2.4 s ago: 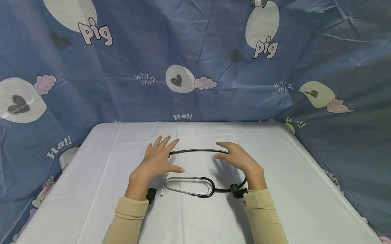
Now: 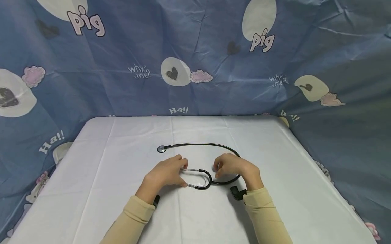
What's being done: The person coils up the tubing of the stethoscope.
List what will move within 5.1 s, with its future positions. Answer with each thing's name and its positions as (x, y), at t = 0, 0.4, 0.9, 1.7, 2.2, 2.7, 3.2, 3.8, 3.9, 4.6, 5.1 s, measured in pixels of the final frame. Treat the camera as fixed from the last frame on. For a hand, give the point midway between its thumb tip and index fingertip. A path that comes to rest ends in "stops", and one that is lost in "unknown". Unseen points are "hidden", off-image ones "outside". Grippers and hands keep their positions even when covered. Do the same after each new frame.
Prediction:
black and silver stethoscope: (211, 180) (210, 179) (208, 172) (207, 163) (208, 158) (208, 153) (208, 151) (207, 148) (207, 147) (205, 145) (204, 145)
left hand: (182, 179) (181, 177) (180, 175) (177, 167) (179, 164) (180, 163) (180, 163) (180, 161) (182, 159) (186, 155) (186, 153)
right hand: (212, 174) (214, 183) (212, 177) (210, 166) (210, 161) (212, 152) (215, 150) (218, 150) (218, 151) (209, 158) (205, 165)

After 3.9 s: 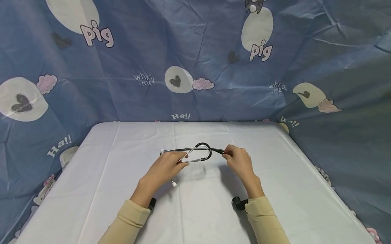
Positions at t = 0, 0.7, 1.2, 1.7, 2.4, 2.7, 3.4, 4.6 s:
black and silver stethoscope: (209, 150) (207, 149) (205, 148) (204, 150) (202, 153) (201, 154) (202, 162) (212, 164)
left hand: (184, 162) (188, 158) (189, 156) (189, 157) (189, 159) (186, 163) (189, 170) (203, 171)
right hand: (219, 155) (211, 162) (207, 168) (201, 172) (197, 172) (196, 168) (200, 159) (205, 152)

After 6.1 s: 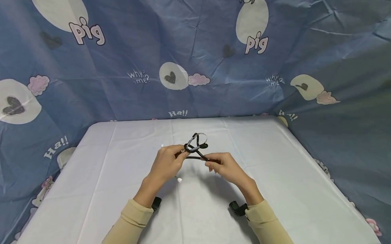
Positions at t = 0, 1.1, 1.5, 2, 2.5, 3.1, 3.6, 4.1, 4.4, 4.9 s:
black and silver stethoscope: (195, 147) (194, 152) (193, 154) (195, 159) (199, 160) (201, 159) (199, 152) (197, 146) (194, 141) (189, 137)
left hand: (184, 154) (182, 159) (182, 162) (182, 166) (184, 167) (187, 165) (188, 158) (188, 152) (182, 149) (177, 146)
right hand: (199, 162) (198, 166) (198, 158) (192, 154) (190, 151) (192, 147) (197, 148) (198, 153) (195, 152) (196, 155)

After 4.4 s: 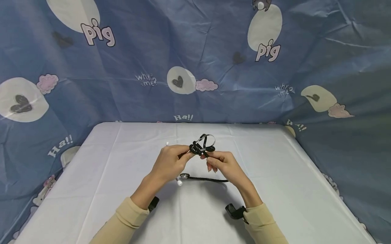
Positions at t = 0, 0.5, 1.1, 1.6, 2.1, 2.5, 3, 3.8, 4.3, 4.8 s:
black and silver stethoscope: (200, 148) (195, 144) (195, 148) (200, 154) (205, 161) (208, 166) (208, 163) (202, 151) (198, 149) (200, 147)
left hand: (187, 156) (182, 152) (181, 156) (189, 162) (193, 168) (196, 172) (198, 169) (194, 158) (190, 156) (191, 153)
right hand: (200, 159) (201, 162) (205, 162) (203, 151) (200, 148) (199, 149) (201, 148) (205, 155) (200, 159) (200, 158)

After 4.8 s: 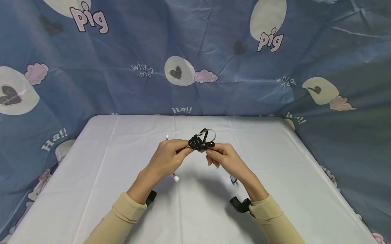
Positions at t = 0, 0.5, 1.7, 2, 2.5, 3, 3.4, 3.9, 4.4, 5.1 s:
black and silver stethoscope: (199, 142) (196, 140) (196, 156) (200, 159) (204, 167) (207, 170) (204, 160) (198, 147) (198, 147) (200, 155)
left hand: (190, 148) (185, 149) (182, 164) (187, 169) (191, 174) (194, 176) (193, 166) (186, 157) (184, 157) (184, 164)
right hand: (200, 153) (202, 157) (210, 152) (205, 141) (199, 135) (202, 142) (205, 149) (208, 156) (206, 164) (207, 181)

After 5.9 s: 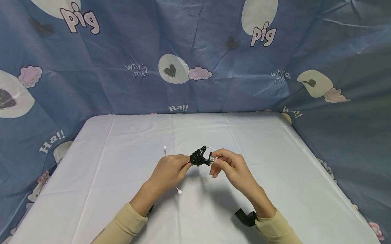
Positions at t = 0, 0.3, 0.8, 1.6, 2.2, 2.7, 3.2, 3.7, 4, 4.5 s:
black and silver stethoscope: (200, 157) (205, 161) (205, 162) (204, 162) (207, 164) (206, 160) (205, 160) (207, 160) stops
left hand: (187, 166) (191, 169) (191, 171) (190, 172) (193, 170) stops
right hand: (208, 160) (208, 154) (213, 147) (210, 155) (208, 157) (209, 154) (207, 153) (210, 154) (212, 155) (210, 158)

